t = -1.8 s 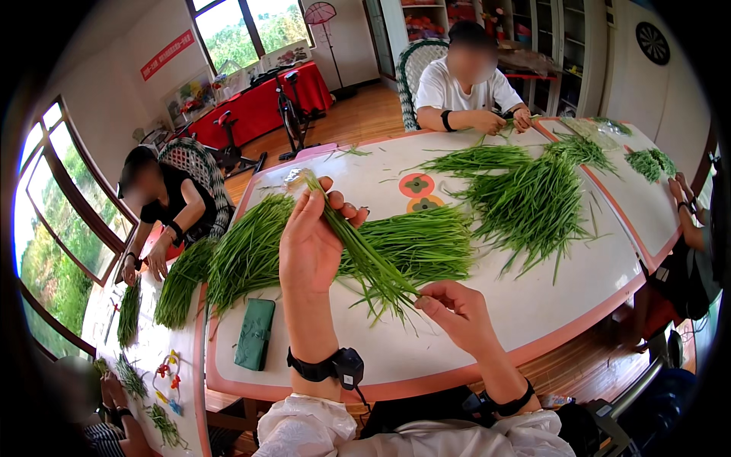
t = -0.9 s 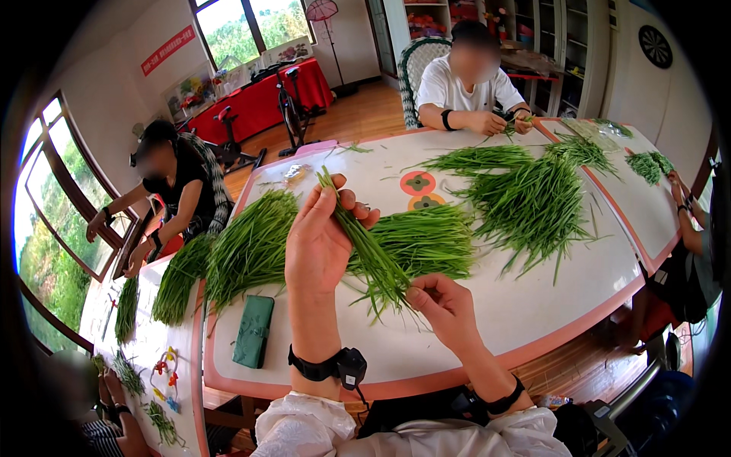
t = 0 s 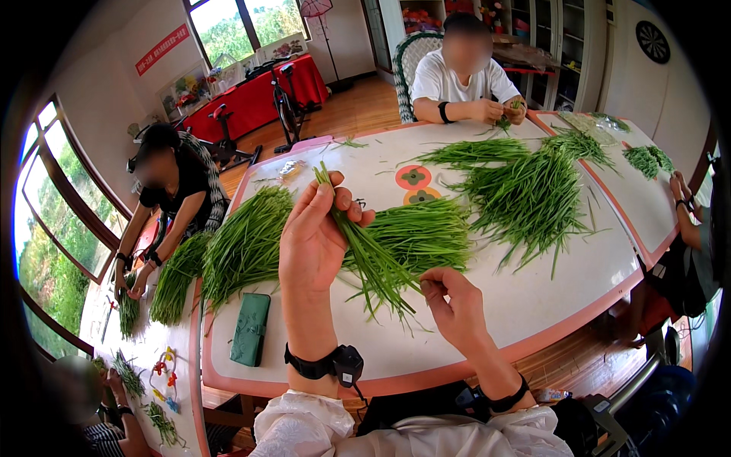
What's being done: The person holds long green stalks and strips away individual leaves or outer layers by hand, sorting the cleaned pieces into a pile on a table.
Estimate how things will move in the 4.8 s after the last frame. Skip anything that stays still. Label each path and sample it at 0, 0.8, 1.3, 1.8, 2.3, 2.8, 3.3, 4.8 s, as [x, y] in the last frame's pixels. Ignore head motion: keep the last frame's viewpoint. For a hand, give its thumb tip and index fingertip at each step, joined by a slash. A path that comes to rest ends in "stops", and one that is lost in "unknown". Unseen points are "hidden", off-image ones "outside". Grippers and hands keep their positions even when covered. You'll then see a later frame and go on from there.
left hand: [321, 185]/[336, 178] [302, 184]/[312, 176] [283, 186]/[294, 175] [284, 188]/[293, 176] [293, 187]/[303, 171] stops
right hand: [428, 283]/[427, 278] [475, 350]/[466, 352] [491, 379]/[488, 366] [450, 399]/[444, 396] [410, 313]/[405, 295] [408, 306]/[409, 292] [404, 301]/[406, 282] [431, 300]/[428, 306]

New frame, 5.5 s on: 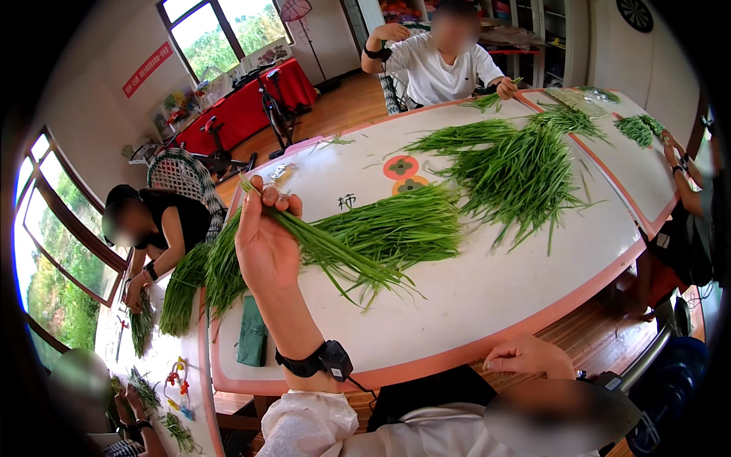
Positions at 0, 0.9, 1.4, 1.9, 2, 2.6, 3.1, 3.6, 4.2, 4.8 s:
thin bunch of green stalks: hidden hidden hidden hidden hidden hidden hidden [452, 232] [436, 225] [350, 240]
left hand: [248, 194]/[256, 183] [225, 185]/[225, 177] [266, 202]/[259, 186] [457, 330]/[471, 306] [433, 338]/[455, 311] [327, 266]/[328, 230] [322, 263]/[323, 226] [330, 258]/[332, 226] [347, 246]/[351, 219] [342, 210]/[350, 203]
right hand: [491, 363]/[488, 368] [471, 321]/[466, 322] [475, 320]/[470, 324] [477, 319]/[473, 321] [471, 319]/[469, 322] [459, 241]/[460, 234] [463, 249]/[463, 239] [492, 219]/[496, 224] [489, 174]/[484, 183] [370, 196]/[363, 188]

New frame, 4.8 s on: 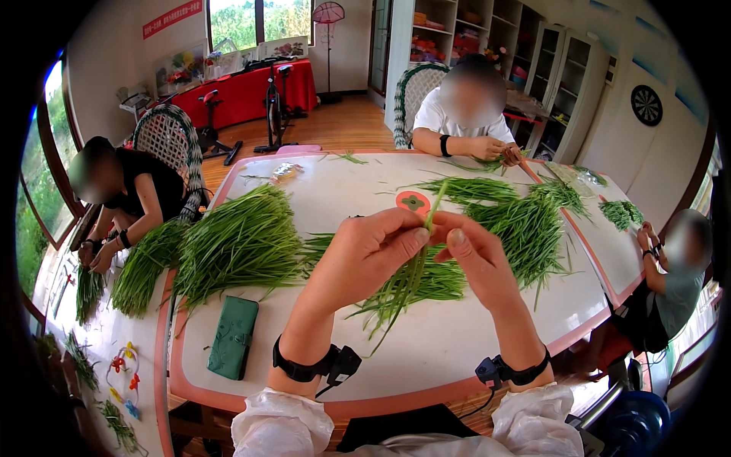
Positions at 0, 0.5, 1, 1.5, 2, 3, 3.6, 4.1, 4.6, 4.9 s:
thin bunch of green stalks: [413, 268] [368, 248] [369, 251] [363, 253] [370, 266] [357, 265] [354, 244] [354, 245] [353, 245] [359, 250]
left hand: [421, 237]/[422, 231] [353, 190]/[360, 181] [335, 182]/[341, 179] [342, 193]/[351, 191] [365, 211]/[372, 208] [352, 208]/[358, 198] [357, 197]/[363, 198] [378, 210]/[384, 205] [378, 219]/[384, 215] [387, 223]/[391, 221]
right hand: [453, 231]/[429, 220] [405, 273]/[372, 296] [406, 297]/[386, 308] [408, 295]/[393, 304] [389, 301]/[375, 280] [467, 370]/[457, 368] [461, 391]/[457, 379] [458, 315]/[454, 312] [460, 285]/[460, 279] [470, 300]/[469, 291]

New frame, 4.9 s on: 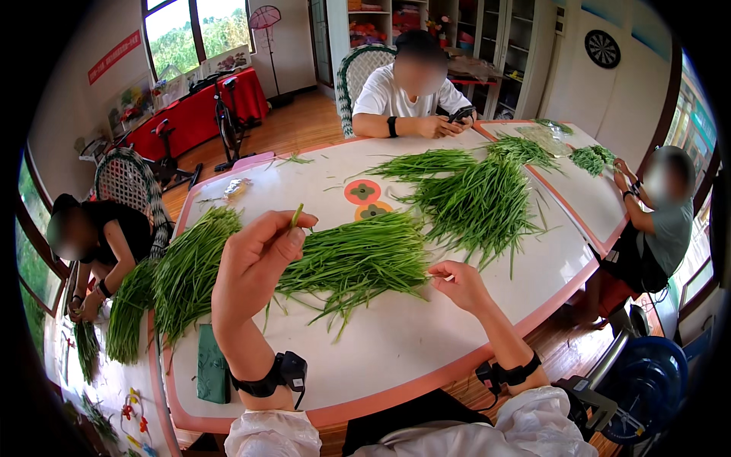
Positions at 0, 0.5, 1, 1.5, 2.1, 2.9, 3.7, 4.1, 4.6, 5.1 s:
thin bunch of green stalks: [280, 263] [286, 265] [327, 255] [363, 259] [356, 265] [323, 242] [325, 330] [351, 354] [371, 359] [369, 387]
single green stalk: [394, 275] [397, 281] [378, 276] [369, 259] hidden hidden hidden hidden hidden hidden
single green stalk: hidden hidden hidden hidden hidden hidden [382, 282] [386, 303] [372, 361] hidden
left hand: [300, 230]/[308, 225] [307, 234]/[318, 228] [343, 246]/[347, 239] [379, 262]/[381, 258] [369, 264]/[371, 257] [333, 238]/[341, 234] [340, 327]/[340, 314] [360, 341]/[366, 338] [389, 341]/[394, 342] [369, 343]/[381, 347]
right hand: [435, 282]/[433, 272] [440, 280]/[437, 277] [432, 272]/[423, 262] [402, 254]/[395, 230] [409, 277]/[410, 278] [456, 388]/[457, 384] [423, 298]/[424, 295] [439, 313]/[433, 308] [409, 347]/[404, 338] [379, 334]/[370, 326]

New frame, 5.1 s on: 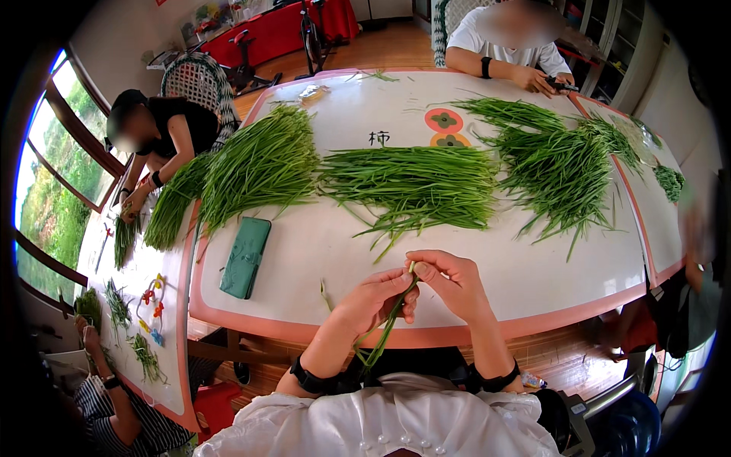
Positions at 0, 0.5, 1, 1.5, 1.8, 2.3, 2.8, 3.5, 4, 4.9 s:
thin bunch of green stalks: [391, 320] [388, 322] [367, 303] [369, 281] [384, 293] [383, 293] [379, 294] [377, 292] [379, 296] [378, 285]
single green stalk: hidden hidden hidden hidden hidden hidden [454, 205] [446, 279] [386, 285] hidden
left hand: [408, 273]/[418, 282] [396, 270]/[412, 275] [335, 239]/[348, 228] [365, 214]/[382, 212] [394, 229]/[408, 230] [396, 235]/[411, 237] [394, 234]/[410, 238] [390, 232]/[405, 236] [398, 240]/[410, 248] [371, 218]/[383, 220]
right hand: [421, 267]/[414, 256] [406, 269]/[401, 249] [377, 345]/[367, 323] [456, 283]/[453, 271] [481, 213]/[483, 202] [486, 209]/[487, 204] [486, 206]/[487, 200] [471, 256]/[462, 253] [415, 243]/[416, 237] [395, 305]/[397, 316]

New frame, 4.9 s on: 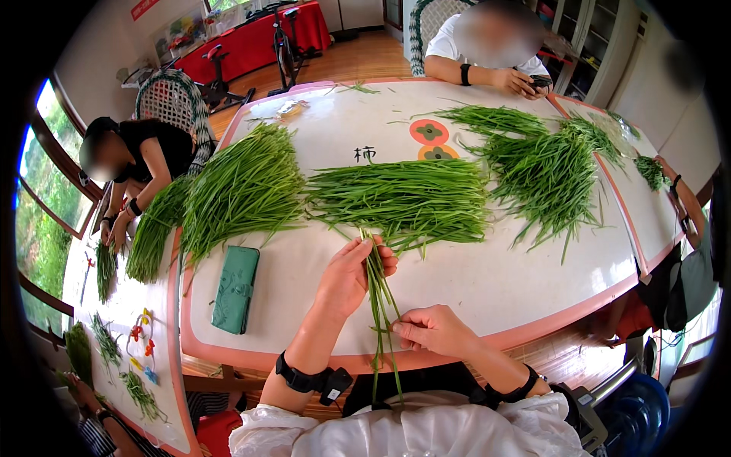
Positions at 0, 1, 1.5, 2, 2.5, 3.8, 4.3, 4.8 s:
single green stalk: hidden hidden hidden [455, 223] [484, 239] [431, 307] [405, 298] [407, 298]
left hand: [367, 241]/[379, 241] [381, 249]/[394, 249] [385, 254]/[396, 255] [385, 254]/[397, 258] [385, 255]/[395, 257] [387, 255]/[400, 258] [372, 247]/[382, 249] [367, 244]/[379, 245]
right hand: [398, 327]/[401, 337] [475, 251]/[475, 242] [471, 222]/[474, 219] [509, 224]/[504, 223] [539, 233]/[532, 229] [418, 264]/[399, 278] [408, 320]/[394, 314] [436, 361]/[428, 339]

